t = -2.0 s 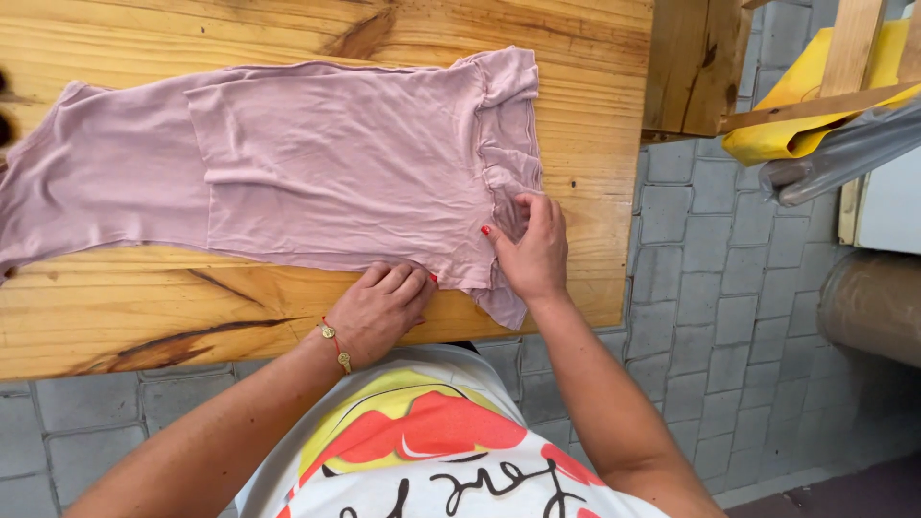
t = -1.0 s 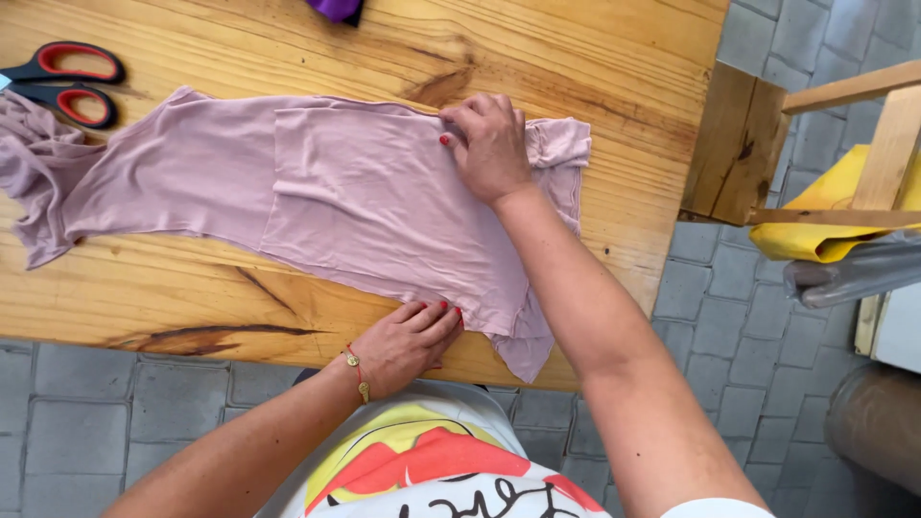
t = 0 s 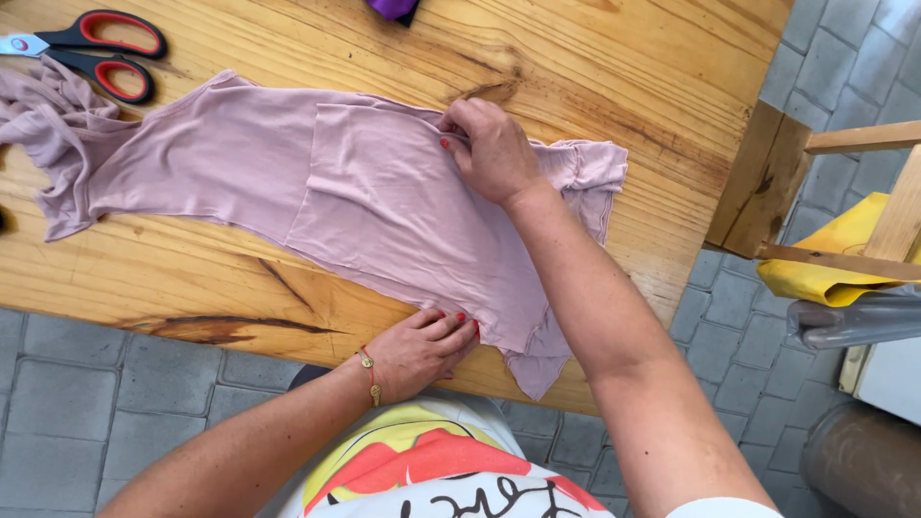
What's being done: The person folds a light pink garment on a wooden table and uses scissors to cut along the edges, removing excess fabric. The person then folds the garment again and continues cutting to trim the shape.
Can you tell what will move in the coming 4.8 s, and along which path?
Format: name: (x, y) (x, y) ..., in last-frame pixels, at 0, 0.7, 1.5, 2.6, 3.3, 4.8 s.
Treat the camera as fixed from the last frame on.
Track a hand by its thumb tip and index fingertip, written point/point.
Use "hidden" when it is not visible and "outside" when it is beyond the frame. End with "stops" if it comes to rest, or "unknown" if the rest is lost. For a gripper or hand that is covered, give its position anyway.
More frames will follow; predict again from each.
black and red scissors: (69, 52) (69, 52) (69, 52) (69, 52) (82, 58) (595, 446)
left hand: (450, 379)/(479, 336) (449, 375)/(475, 341) (435, 381)/(464, 341) (327, 320)/(303, 254) (182, 301)/(197, 291) (499, 403)/(501, 392)
right hand: (449, 141)/(448, 135) (437, 128)/(445, 121) (442, 124)/(455, 105) (375, 204)/(374, 197) (143, 64)/(136, 59) (586, 485)/(599, 472)

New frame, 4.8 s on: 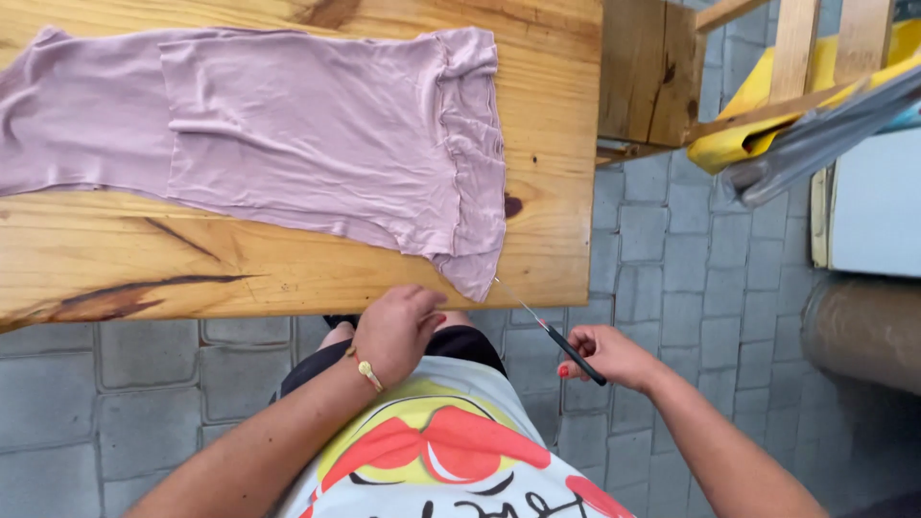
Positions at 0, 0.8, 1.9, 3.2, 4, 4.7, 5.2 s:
light pink garment: (245, 127) (365, 132) (366, 126) (356, 127) (349, 127) (337, 109) (331, 105)
black and red scissors: (554, 334) (576, 235) (545, 243) (533, 244) (522, 247) stops
left hand: (444, 316)/(443, 305) (497, 252)/(494, 252) (499, 254)/(497, 258) (502, 259)/(502, 263) (507, 261)/(507, 267) (434, 259)/(427, 253) (438, 236)/(444, 231)
right hand: (556, 375)/(569, 362) (602, 252)/(602, 237) (567, 252)/(574, 235) (549, 253)/(564, 234) (534, 255)/(552, 240) stops

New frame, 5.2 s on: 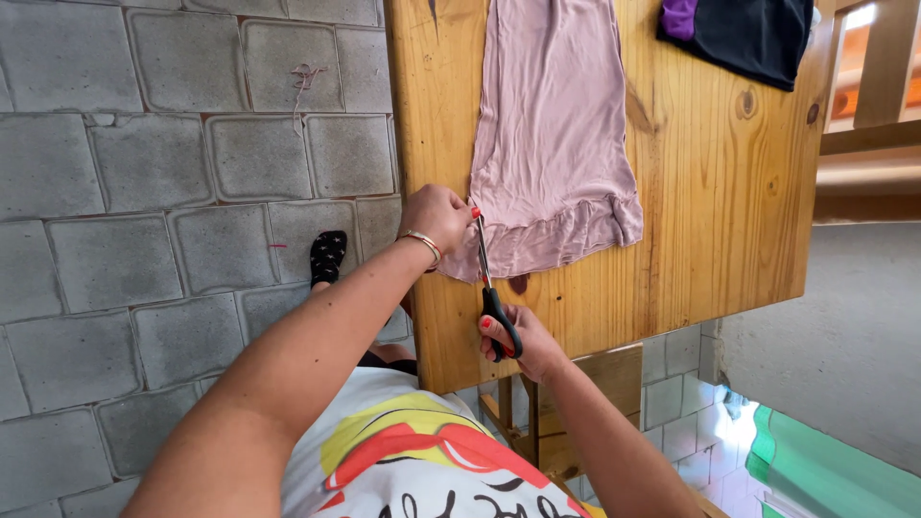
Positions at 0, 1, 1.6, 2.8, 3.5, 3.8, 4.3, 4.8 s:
black and red scissors: (489, 294) (486, 285) (486, 276) (489, 293) (484, 284) (485, 284) (486, 265) (486, 264)
left hand: (471, 216)/(474, 223) (475, 224)/(469, 228) (468, 227)/(468, 229) (472, 221)/(467, 223) (465, 232)/(465, 235) stops
right hand: (470, 317)/(482, 333) (473, 307)/(481, 324) (476, 298)/(481, 315) (486, 315)/(479, 337) (473, 304)/(477, 323) (472, 306)/(482, 324) (477, 284)/(481, 306) (476, 284)/(481, 306)

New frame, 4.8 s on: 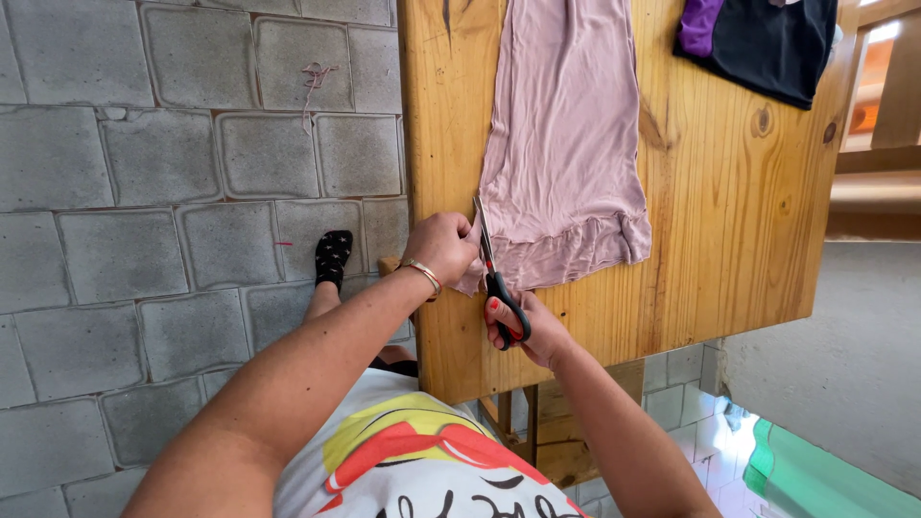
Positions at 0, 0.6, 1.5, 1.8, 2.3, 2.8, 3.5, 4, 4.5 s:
light pink garment: (566, 125) (565, 124) (560, 123) (560, 123) (560, 123) (560, 123) (553, 116) (555, 112) (558, 106)
black and red scissors: (494, 278) (493, 271) (489, 288) (550, 318) (615, 362) (437, 304) (419, 285) (423, 275) (428, 265)
small pink fabric scrap: hidden hidden (466, 278) (498, 294) (553, 322) stops
left hand: (471, 250)/(476, 244) (471, 255)/(473, 250) (463, 257)/(466, 253) (472, 317)/(465, 320) (505, 294)/(503, 297) (489, 161)/(497, 171) (488, 200)/(485, 198) (497, 199)/(504, 195) (509, 188)/(521, 189)
right hand: (483, 298)/(487, 320) (484, 289)/(486, 314) (474, 316)/(491, 328) (522, 343)/(524, 345) (574, 370)/(573, 371) (411, 317)/(409, 352) (389, 287)/(380, 313) (392, 278)/(383, 301) (398, 268)/(390, 293)

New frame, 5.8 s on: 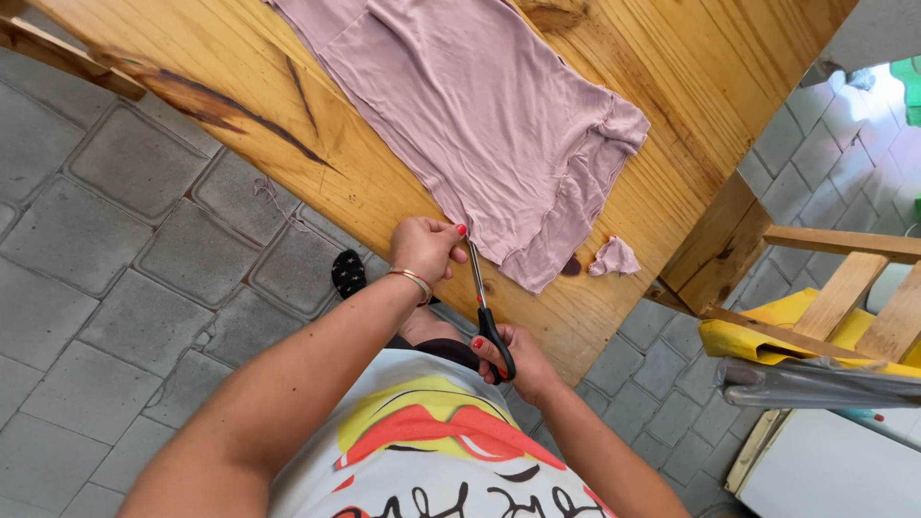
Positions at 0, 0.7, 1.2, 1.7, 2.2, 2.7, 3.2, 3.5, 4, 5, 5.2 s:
black and red scissors: (485, 312) (487, 316) (488, 308) (488, 305) (489, 296) (487, 294) (491, 293) (491, 286) (491, 284) (495, 263) (494, 260)
right hand: (467, 338)/(481, 357) (470, 341)/(482, 358) (473, 334)/(485, 350) (472, 330)/(487, 346) (474, 321)/(485, 338) (470, 320)/(485, 335) (473, 320)/(490, 336) (475, 313)/(494, 328) (477, 311)/(496, 326) (483, 293)/(504, 301) (485, 289)/(506, 298)

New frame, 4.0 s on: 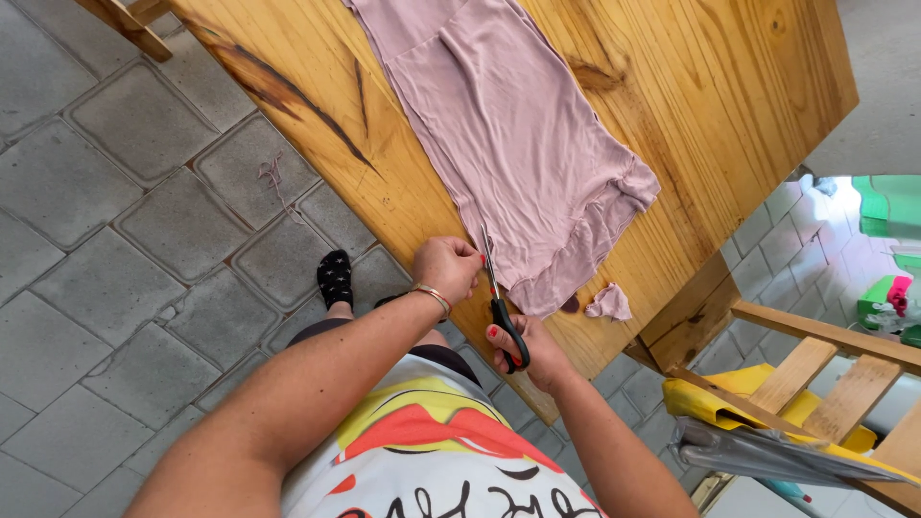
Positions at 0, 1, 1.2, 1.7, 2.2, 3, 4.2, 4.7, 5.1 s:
light pink garment: (497, 118) (495, 119) (494, 117) (492, 116) (492, 112) (486, 102) (486, 90) stops
black and red scissors: (498, 304) (505, 285) (504, 281) (507, 271) (510, 259) (504, 242) (494, 218) (492, 209) (484, 199)
right hand: (480, 326)/(495, 344) (489, 310)/(506, 322) (491, 308)/(509, 319) (494, 298)/(513, 309) (495, 290)/(517, 300) (495, 272)/(516, 281) (488, 248)/(511, 257) (483, 238)/(507, 248) (475, 228)/(501, 239)

